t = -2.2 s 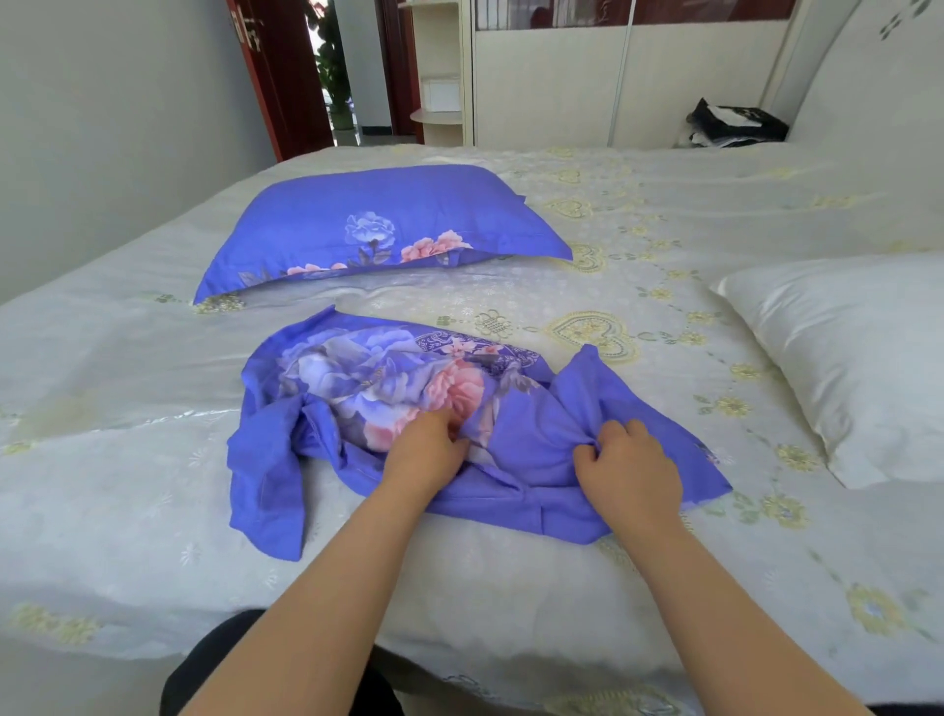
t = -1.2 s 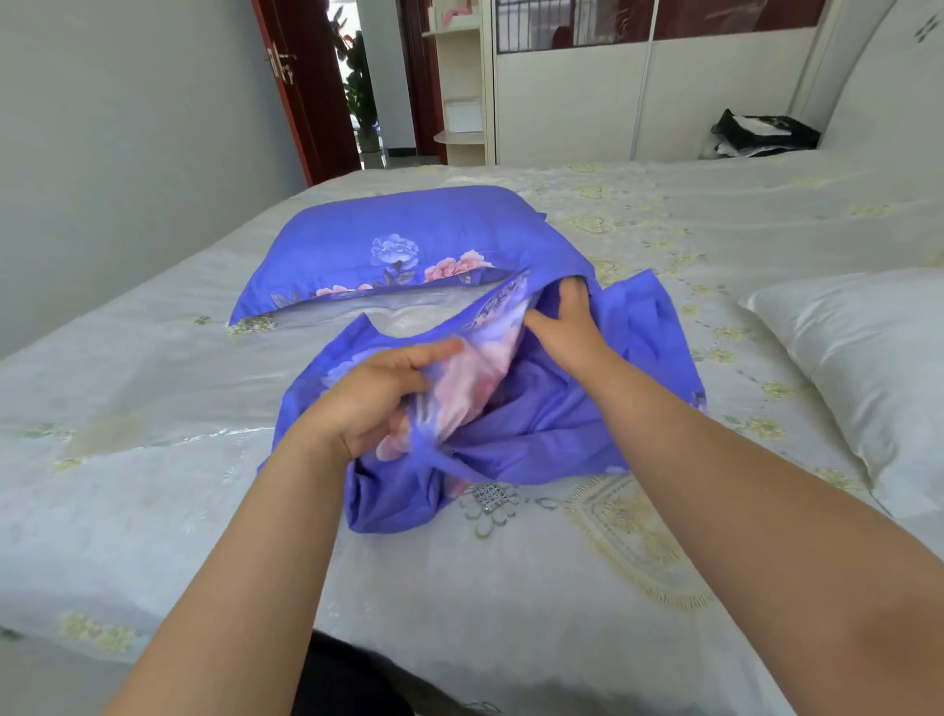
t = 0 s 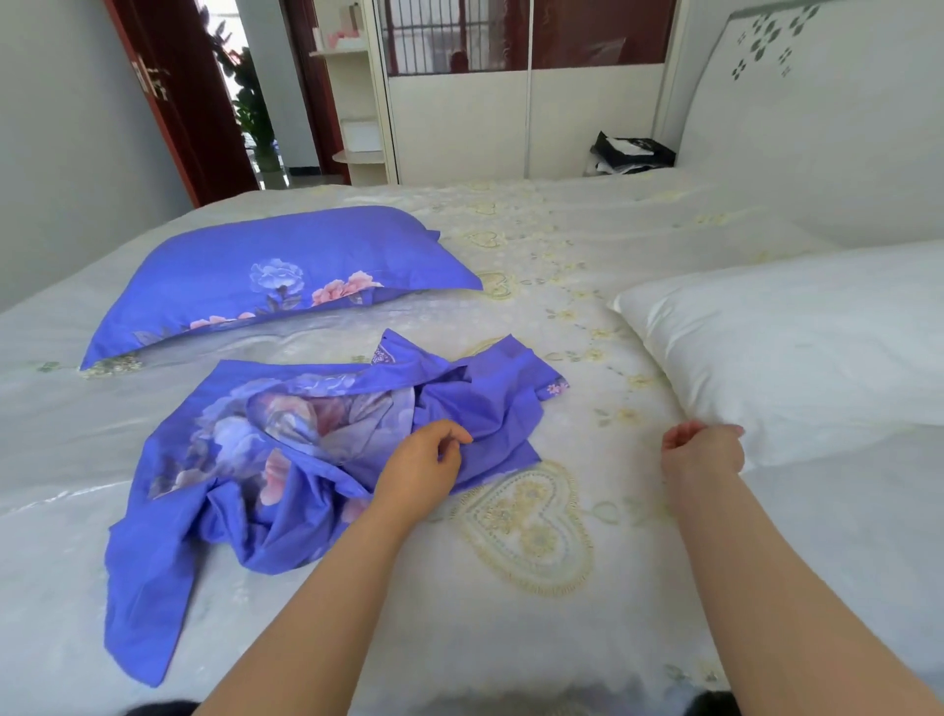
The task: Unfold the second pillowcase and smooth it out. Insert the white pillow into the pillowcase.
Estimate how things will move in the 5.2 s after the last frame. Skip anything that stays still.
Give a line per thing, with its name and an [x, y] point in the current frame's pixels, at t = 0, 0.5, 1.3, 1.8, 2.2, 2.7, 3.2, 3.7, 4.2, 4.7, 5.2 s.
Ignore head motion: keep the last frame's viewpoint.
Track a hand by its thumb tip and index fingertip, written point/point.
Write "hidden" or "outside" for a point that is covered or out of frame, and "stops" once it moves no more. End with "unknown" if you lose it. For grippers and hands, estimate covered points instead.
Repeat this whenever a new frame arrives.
purple floral pillowcase: [317, 450] [316, 442] [269, 458] stops
white pillow: [804, 347] [809, 332] [765, 399] [778, 485] [666, 515] [719, 473] [737, 461] [703, 455] [733, 457] [745, 463] [725, 476]
left hand: [450, 444]/[469, 442] [413, 449]/[430, 432] [545, 464]/[554, 436] [492, 462]/[486, 438] [431, 576]/[444, 536] [553, 504]/[533, 396] [534, 450]/[506, 430] [556, 469]/[520, 426] [567, 489]/[537, 421] [553, 488]/[533, 432] [537, 495]/[522, 453]
right hand: [735, 426]/[702, 421] [687, 385]/[665, 393] [582, 398]/[586, 378] [586, 348]/[594, 337] [503, 454]/[513, 407] [543, 430]/[536, 427] [505, 482]/[523, 429] [535, 459]/[526, 386] [549, 465]/[571, 447] [534, 533]/[544, 424] [529, 517]/[522, 450]

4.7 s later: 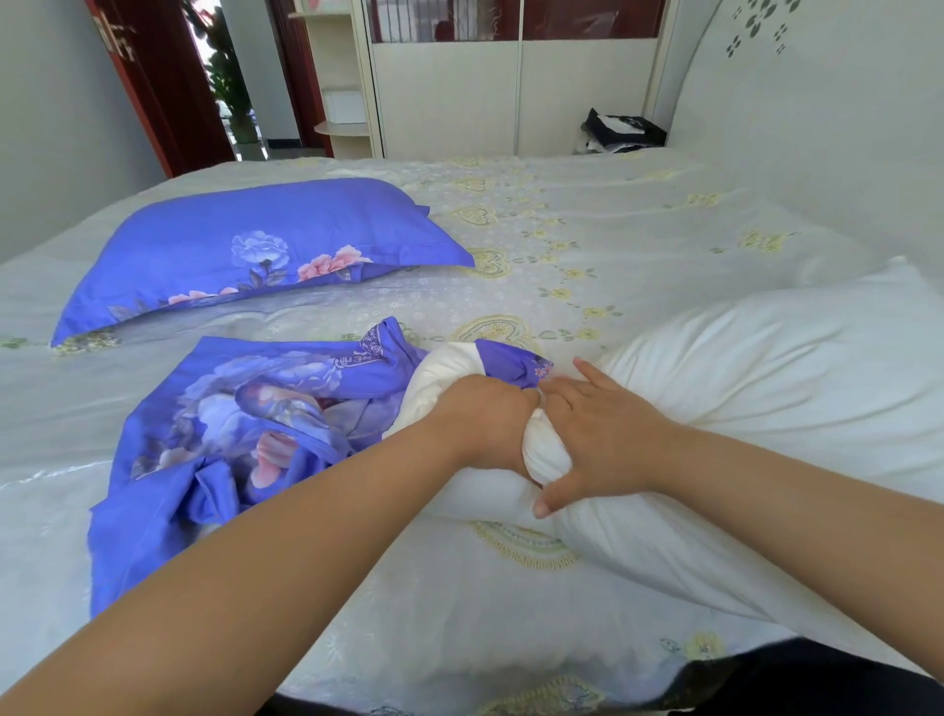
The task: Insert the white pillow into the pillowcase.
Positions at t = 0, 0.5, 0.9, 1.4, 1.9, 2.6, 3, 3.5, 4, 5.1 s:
purple floral pillowcase: [265, 428] [265, 428] [285, 442] [270, 449] [241, 481] [189, 480] [177, 490] [211, 493] [192, 513] [205, 398]
white pillow: [760, 435] [734, 435] [706, 448] [634, 413] [593, 434] [587, 438] [588, 429] [609, 423] [610, 425] [603, 429]
left hand: [551, 465]/[530, 410] [537, 471]/[520, 431] [271, 347]/[240, 342] [264, 387]/[274, 391] [206, 411]/[209, 405] [174, 312]/[192, 296] [197, 390]/[183, 394] [323, 250]/[326, 292] [268, 307]/[277, 308] [317, 363]/[331, 357]
right hand: [534, 509]/[542, 401] [527, 494]/[520, 428] [513, 444]/[515, 396] [396, 351]/[405, 270] [395, 434]/[381, 352] [394, 457]/[357, 388] [394, 467]/[341, 405] [398, 483]/[370, 462] [349, 466]/[324, 381] [355, 436]/[344, 380]

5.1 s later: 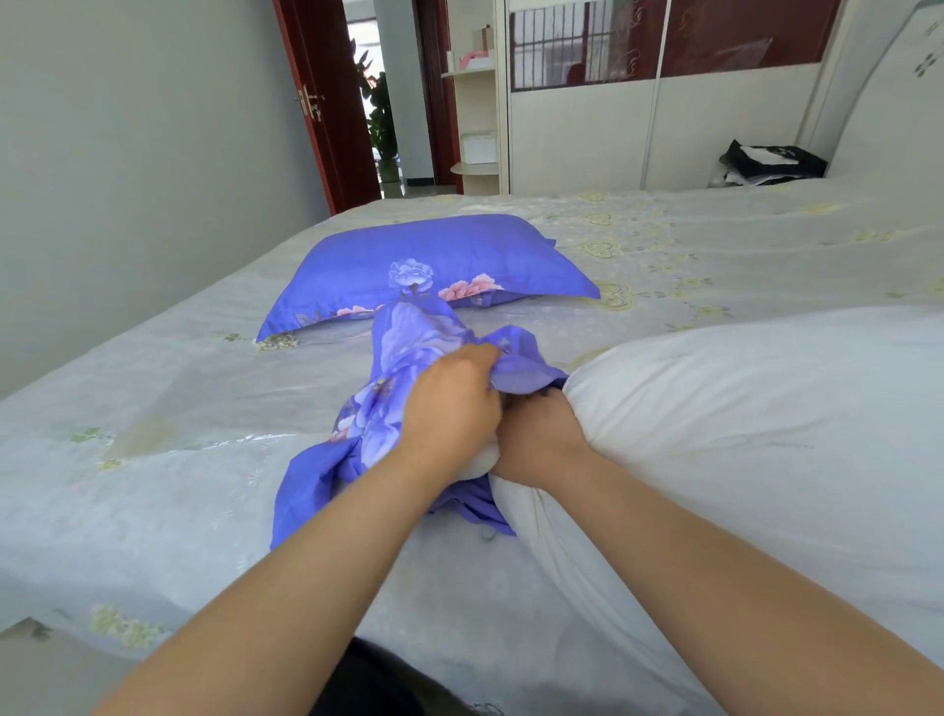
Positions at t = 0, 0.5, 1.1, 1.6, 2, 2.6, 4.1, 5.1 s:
purple floral pillowcase: [395, 391] [407, 390] [432, 399] [390, 381] [404, 348] [490, 326] [435, 346] [405, 353]
white pillow: [745, 472] [738, 469] [739, 466] [648, 513] [657, 500] [660, 499] [612, 512] [588, 515]
left hand: [477, 373]/[486, 370] [435, 452]/[442, 421] [448, 495]/[433, 474] [448, 416]/[453, 414] [430, 403]/[435, 396] [480, 414]/[492, 423] [379, 327]/[393, 363] [358, 395]/[361, 411]
right hand: [491, 443]/[486, 392] [502, 428]/[527, 374] [517, 392]/[497, 346] [485, 370]/[488, 369] [509, 333]/[513, 320] [572, 299]/[583, 299] [436, 446]/[423, 394] [388, 497]/[347, 429]

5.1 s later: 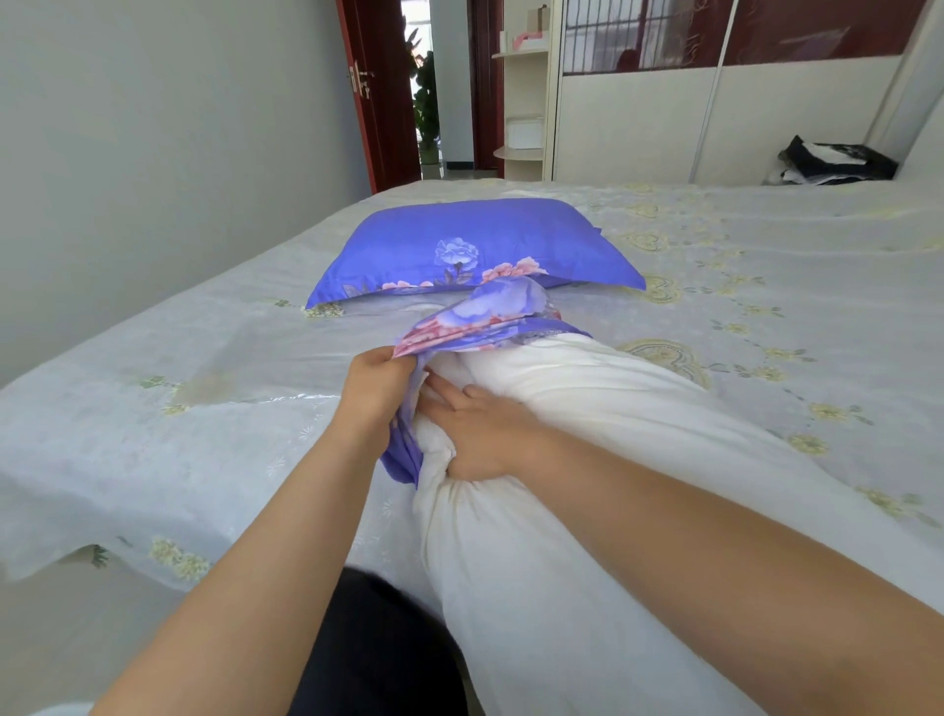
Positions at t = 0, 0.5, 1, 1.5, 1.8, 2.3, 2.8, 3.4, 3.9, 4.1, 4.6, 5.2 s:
purple floral pillowcase: [465, 322] [455, 333] [459, 349] [469, 372] [571, 450] [566, 437] [614, 418] [627, 434] [607, 479] [610, 486] [615, 465] [619, 474]
white pillow: [627, 495] [621, 499] [605, 518] [751, 329] [724, 338] [713, 356] [659, 291] [670, 305] [662, 327] stops
left hand: [418, 358]/[421, 374] [413, 370]/[428, 376] [474, 389]/[473, 366] [548, 388]/[563, 396] [564, 364]/[586, 365] [521, 358]/[492, 347] [502, 340]/[518, 361] [549, 427]/[564, 441] [447, 413]/[439, 427] [477, 377]/[475, 374] [642, 493]/[637, 414] [659, 474]/[677, 436]
right hand: [436, 458]/[402, 391] [427, 468]/[409, 433] [578, 395]/[631, 351] [574, 272]/[573, 249] [559, 354]/[575, 357] [653, 435]/[671, 445] [723, 330]/[730, 330] [770, 406]/[714, 434] [788, 500]/[794, 500] [741, 406]/[756, 421] [718, 526]/[718, 444] [760, 453]/[769, 474]

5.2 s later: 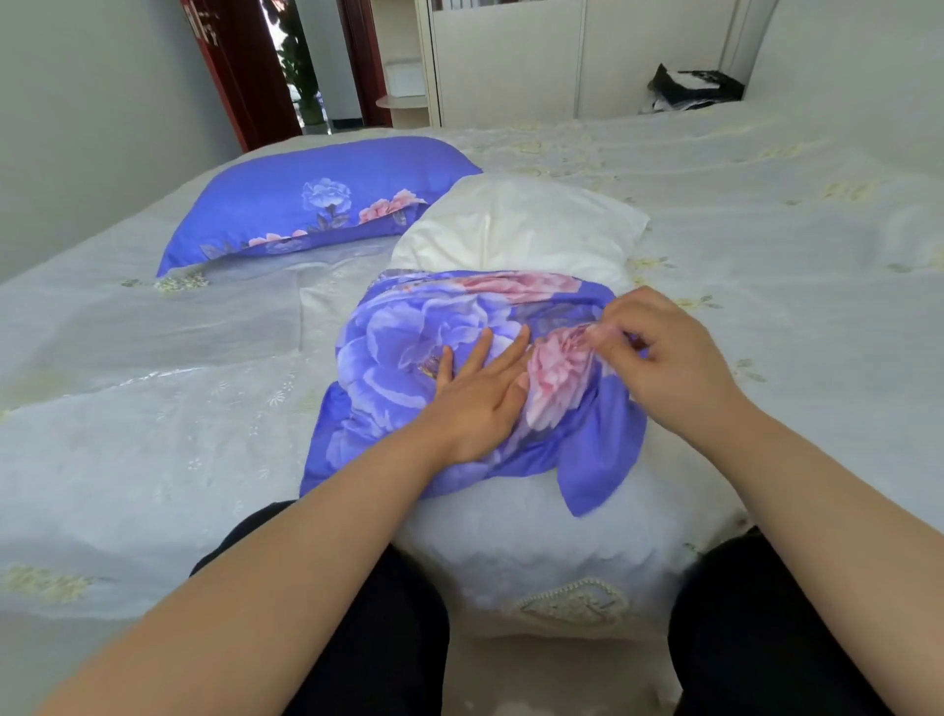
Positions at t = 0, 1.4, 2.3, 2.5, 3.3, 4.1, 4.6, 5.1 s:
purple floral pillowcase: [479, 381] [493, 369] [504, 379] [494, 381] [463, 406] [479, 438] [500, 439] [482, 389]
white pillow: [513, 244] [515, 242] [510, 240] [496, 244] [475, 253] [473, 271] [485, 273] [480, 218]
left hand: [520, 375]/[536, 338] [545, 416]/[561, 388] [357, 400]/[375, 382] [388, 407]/[373, 398] [336, 364]/[331, 375] [387, 376]/[392, 386] [405, 372]/[393, 348] [363, 341]/[362, 284]
right hand: [590, 329]/[601, 349] [542, 417]/[540, 430] [420, 429]/[389, 378] [422, 404]/[415, 389] [372, 365]/[388, 383] [413, 359]/[430, 371] [561, 332]/[577, 368] [561, 266]/[582, 218]

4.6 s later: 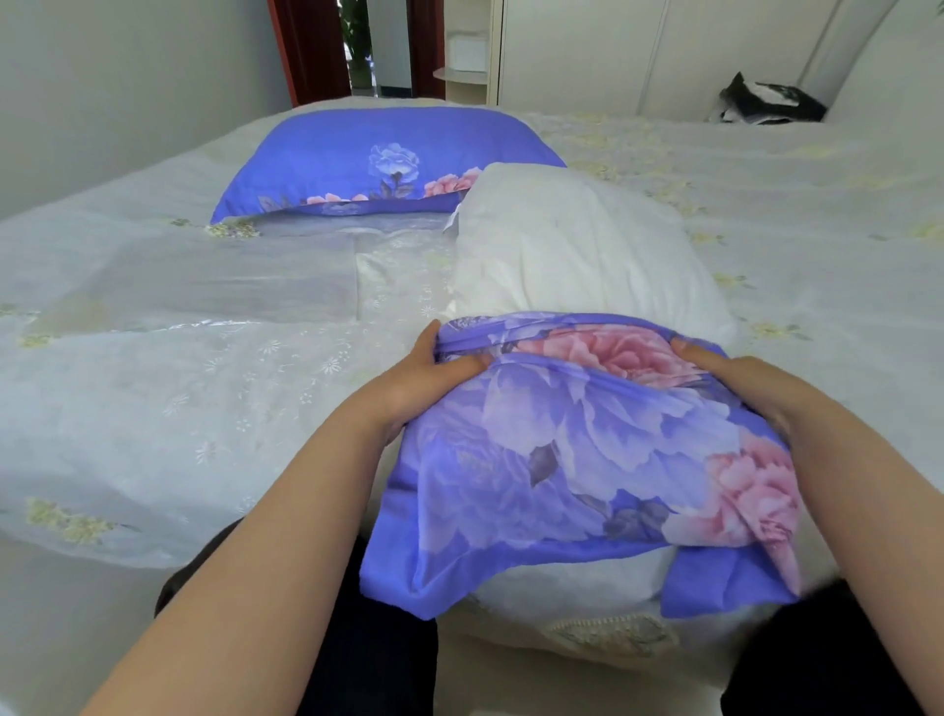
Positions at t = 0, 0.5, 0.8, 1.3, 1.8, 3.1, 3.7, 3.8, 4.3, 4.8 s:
purple floral pillowcase: [583, 450] [573, 393] [543, 365] [555, 346] [565, 363] [552, 350] [543, 347] [537, 351] [547, 345] [559, 364]
white pillow: [578, 266] [586, 203] [506, 196] [534, 184] [549, 198] [568, 193] [561, 193] [554, 194] [560, 190] [558, 199]
left hand: [494, 363]/[473, 334] [450, 322]/[457, 259] [440, 294]/[409, 255] [588, 343]/[563, 289] [541, 304]/[518, 318] [638, 386]/[623, 349] [634, 385]/[617, 383] [631, 385]/[607, 395] [602, 362]/[601, 368] [561, 322]/[557, 324]
right hand: [668, 344]/[673, 385] [685, 271]/[717, 220] [636, 270]/[658, 265] [705, 302]/[630, 328] [752, 380]/[763, 388] [689, 395]/[724, 412] [673, 366]/[663, 372] [666, 374]/[650, 359] [688, 389]/[674, 379] [732, 453]/[727, 446]

